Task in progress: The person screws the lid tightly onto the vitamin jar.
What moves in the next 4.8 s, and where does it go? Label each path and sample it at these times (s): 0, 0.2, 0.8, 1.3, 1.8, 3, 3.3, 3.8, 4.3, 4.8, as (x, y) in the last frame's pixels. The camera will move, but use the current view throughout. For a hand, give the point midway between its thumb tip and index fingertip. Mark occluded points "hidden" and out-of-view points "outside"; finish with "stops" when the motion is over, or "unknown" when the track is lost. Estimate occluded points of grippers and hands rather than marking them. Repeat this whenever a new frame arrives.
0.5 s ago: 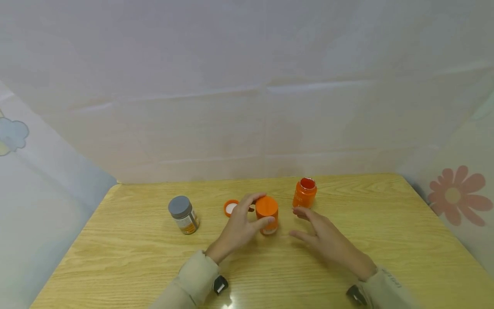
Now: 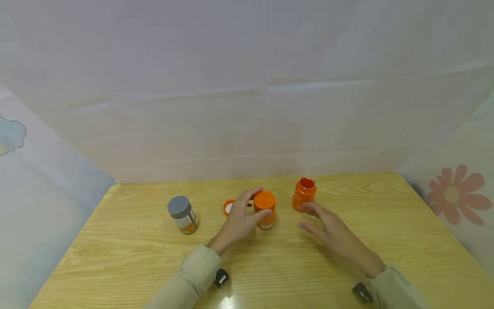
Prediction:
left hand: (273, 200) (273, 200) (268, 199) (260, 197) (253, 197) (243, 199) (243, 203) (239, 207) stops
right hand: (305, 216) (308, 216) (314, 213) (319, 207) (317, 203) (309, 191) (309, 191) (308, 192) (309, 193) (311, 199)

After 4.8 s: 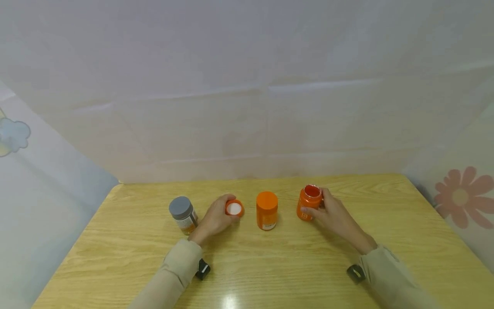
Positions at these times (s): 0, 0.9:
orange vitamin jar: (310, 203) (304, 221)
right hand: (313, 200) (307, 218)

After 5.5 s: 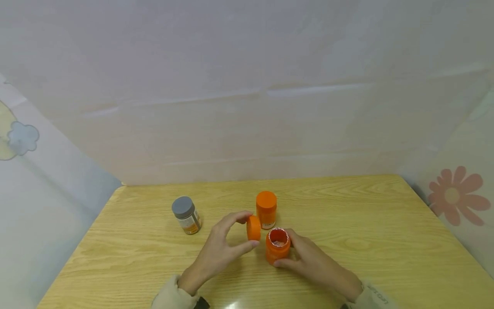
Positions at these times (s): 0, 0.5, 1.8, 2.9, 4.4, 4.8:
orange screw lid: (254, 229) (257, 230) (268, 236) (272, 240) stops
orange vitamin jar: (278, 245) (276, 247) (273, 252) stops
left hand: (261, 229) (265, 229) (278, 238) (280, 242) (283, 242) (285, 241)

